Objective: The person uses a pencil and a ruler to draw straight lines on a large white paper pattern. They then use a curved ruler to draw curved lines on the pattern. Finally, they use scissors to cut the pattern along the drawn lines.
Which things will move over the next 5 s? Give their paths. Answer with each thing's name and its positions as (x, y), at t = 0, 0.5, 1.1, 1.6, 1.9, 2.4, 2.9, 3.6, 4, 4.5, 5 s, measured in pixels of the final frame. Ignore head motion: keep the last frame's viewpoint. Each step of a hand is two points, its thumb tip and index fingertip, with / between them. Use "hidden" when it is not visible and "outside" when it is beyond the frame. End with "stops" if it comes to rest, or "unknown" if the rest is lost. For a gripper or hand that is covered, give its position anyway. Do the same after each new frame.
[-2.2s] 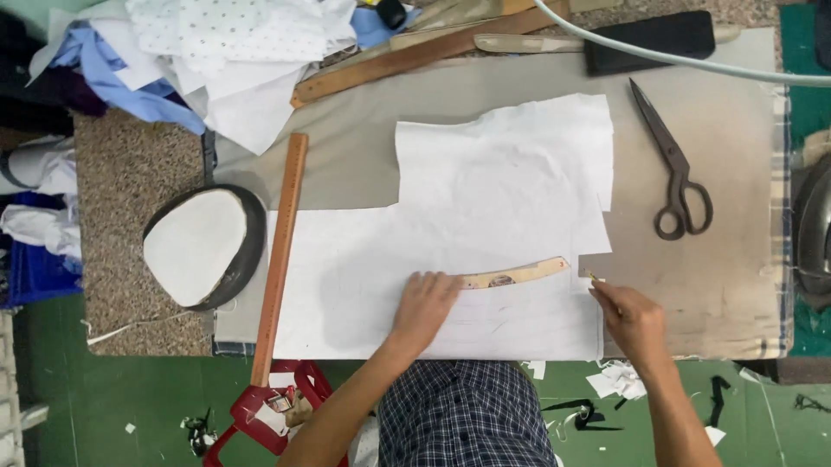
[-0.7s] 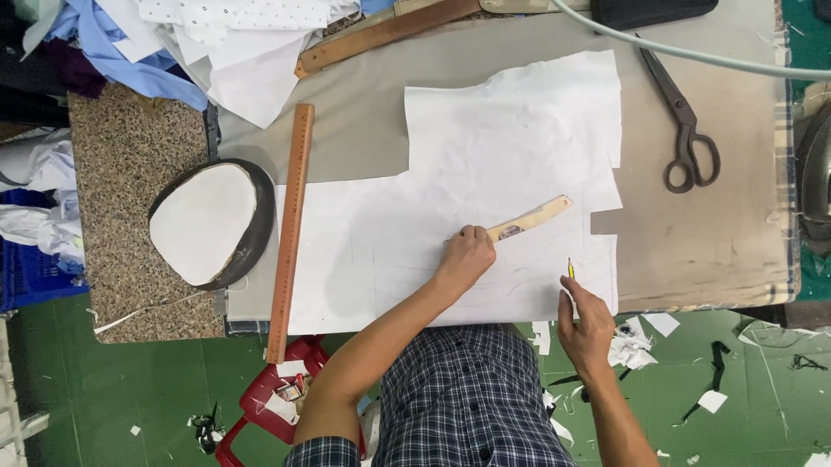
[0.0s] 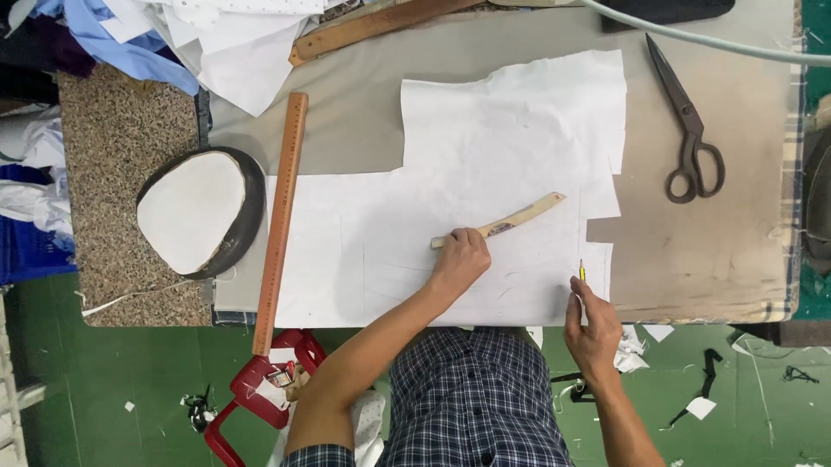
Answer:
small curved ruler: (500, 226) (396, 256) (411, 248) stops
yellow pencil: (582, 274) (587, 240) (512, 258) (475, 247) stops
left hand: (468, 245)/(470, 238) (437, 278)/(439, 291) (430, 284)/(412, 250) (427, 284)/(411, 251) (425, 282)/(409, 250) (424, 282)/(409, 251) (425, 281)/(409, 250) (427, 279)/(412, 246) (419, 279)/(402, 248) (414, 276)/(391, 245) (373, 271)/(352, 250)
right hand: (576, 297)/(575, 283) (575, 268)/(580, 248) (505, 287)/(505, 263) (470, 284)/(471, 255) (470, 285)/(471, 254) (471, 284)/(472, 255) (471, 285)/(473, 255) (476, 282)/(468, 255) stops

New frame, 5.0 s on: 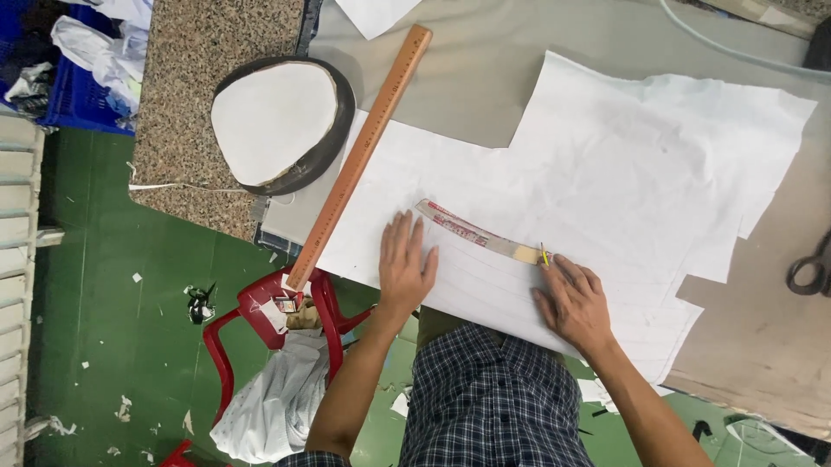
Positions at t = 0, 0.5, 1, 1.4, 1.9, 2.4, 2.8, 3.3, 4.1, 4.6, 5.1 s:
yellow pencil: (545, 257) (542, 255) (544, 256) (546, 257) (545, 255) (547, 258) (531, 214) (415, 194) (423, 203) hidden hidden
left hand: (437, 249)/(423, 220) (482, 256)/(467, 226) (477, 241)/(451, 221) (480, 251)/(453, 222) (476, 258)/(461, 220) (476, 261)/(462, 226) (469, 268)/(459, 228) (467, 267)/(456, 226) (460, 263)/(471, 223) (463, 264)/(473, 226) (463, 262)/(472, 230)
right hand: (536, 291)/(540, 263) (535, 289)/(540, 262) (537, 290)/(541, 263) (538, 288)/(540, 263) (538, 289)/(540, 263) (543, 289)/(544, 262) (534, 235)/(525, 223) (419, 193)/(416, 190) (429, 205)/(436, 205) (426, 199)/(436, 206) (458, 180)/(462, 190)

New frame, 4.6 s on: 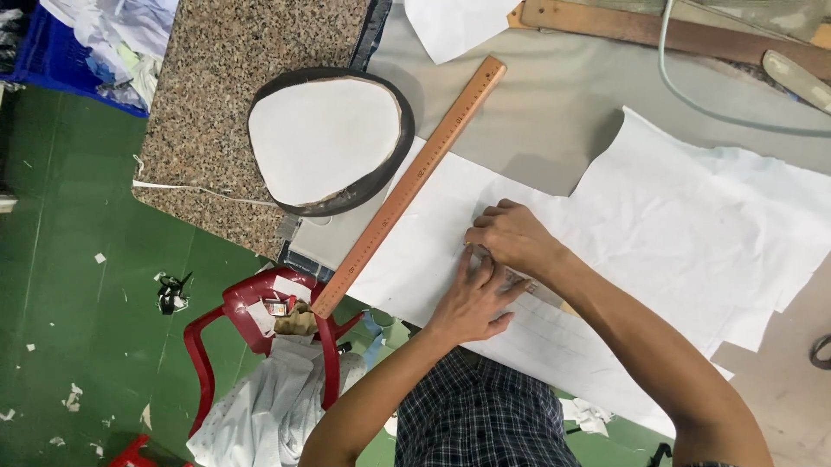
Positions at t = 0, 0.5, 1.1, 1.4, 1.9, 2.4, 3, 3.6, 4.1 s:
small curved ruler: (522, 283) (531, 283) (526, 283) (528, 285) (534, 284) (527, 284) (532, 287) (543, 291) (542, 288)
yellow pencil: hidden hidden (482, 238) (512, 257) (562, 289) (612, 320) (641, 298) (630, 317) (472, 264)
left hand: (512, 313)/(531, 278) (513, 312)/(527, 280) (512, 313)/(531, 279) (513, 311)/(530, 279) (513, 309)/(529, 282) (493, 276)/(516, 279) (499, 262)/(520, 284) stops
right hand: (477, 239)/(485, 247) (516, 225)/(517, 236) (502, 245)/(492, 245) (502, 253)/(491, 250) (607, 323)/(602, 323) (617, 337)/(613, 329) (569, 298)/(634, 298) (597, 312)/(626, 322) (469, 265)/(472, 259)

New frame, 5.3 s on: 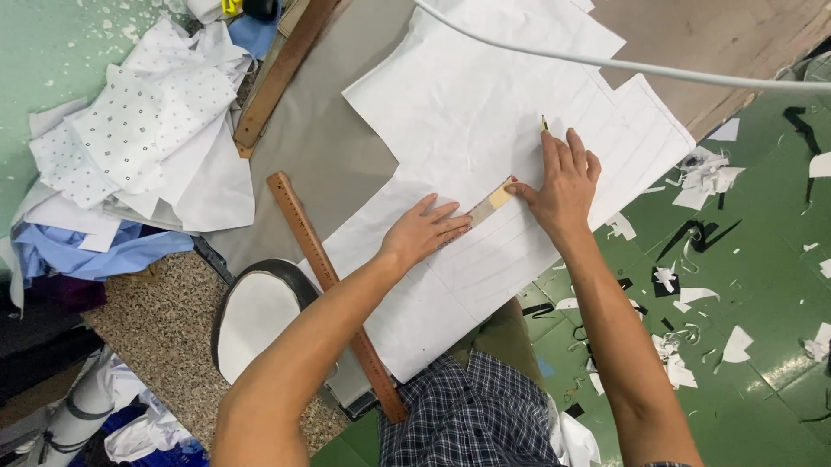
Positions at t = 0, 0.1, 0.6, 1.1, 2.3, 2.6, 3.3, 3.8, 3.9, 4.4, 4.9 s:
small curved ruler: (467, 221) (466, 221) (473, 212) (475, 212) (459, 227) (461, 226) (465, 255) (478, 247) (468, 231) (381, 199) (382, 198)
yellow pencil: (544, 126) (545, 123) (547, 122) (493, 230) (573, 139) (538, 133) (523, 148) (574, 149) (582, 152) (520, 183) (602, 170)
left hand: (426, 245)/(463, 230) (429, 245)/(463, 232) (470, 212)/(491, 198) (476, 214)/(501, 198) (479, 226)/(500, 197) (525, 222)/(511, 203) (522, 249)/(495, 233) (538, 252)/(509, 231) (527, 240)/(499, 217) (434, 209)/(412, 188) (416, 206)/(404, 185)
right hand: (509, 184)/(545, 136) (508, 184)/(544, 134) (506, 186)/(542, 134) (493, 237)/(487, 230) (585, 148)/(575, 141) (556, 137)/(542, 135) (539, 145)/(526, 143) (590, 152)/(578, 141) (597, 157)/(585, 145) (530, 186)/(522, 180) (608, 183)/(607, 173)

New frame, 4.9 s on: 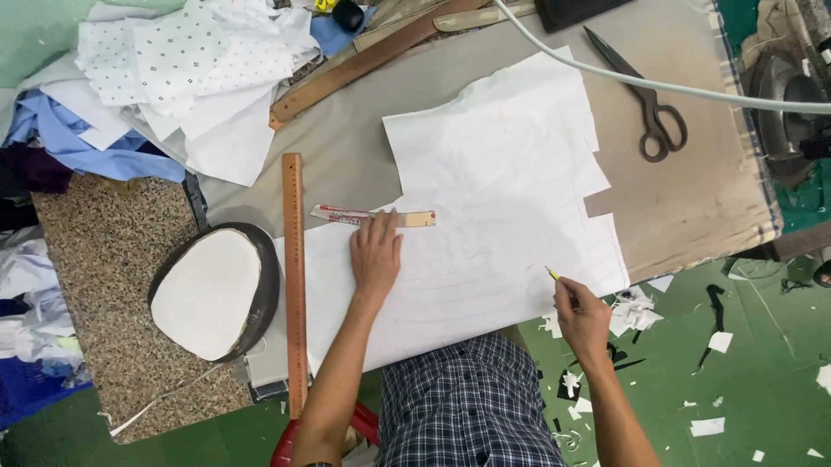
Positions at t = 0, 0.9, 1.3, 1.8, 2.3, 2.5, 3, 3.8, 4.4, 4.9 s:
small curved ruler: (374, 217) (398, 178) (402, 109) (402, 45) (406, 6) stops
yellow pencil: (556, 276) (576, 247) (549, 241) (560, 199) (464, 75) (463, 46) stops
large white paper pattern: (465, 218) (465, 218) (465, 218) (465, 218) (465, 218) (465, 218) (455, 221) (437, 220) (449, 223) (459, 229)
large dark scissors: (644, 95) (644, 95) (644, 95) (644, 95) (644, 95) (644, 95) (644, 95) (641, 88) (607, 145) (634, 164)
left hand: (400, 236)/(398, 215) (410, 173)/(405, 184) (412, 101)/(411, 113) (409, 33)/(412, 34) (413, 175)/(399, 161) (378, 261)/(353, 254) (361, 249)/(322, 244) (547, 217)/(503, 203) (573, 237)/(526, 234) (524, 259)/(481, 264)
right hand: (557, 287)/(559, 280) (582, 260)/(586, 238) (558, 251)/(553, 242) (570, 209)/(566, 203) (483, 94)/(484, 73) (500, 141)/(501, 117) (522, 211)/(520, 182) (675, 135)/(655, 108) (660, 161)/(629, 163) (690, 171)/(669, 174)

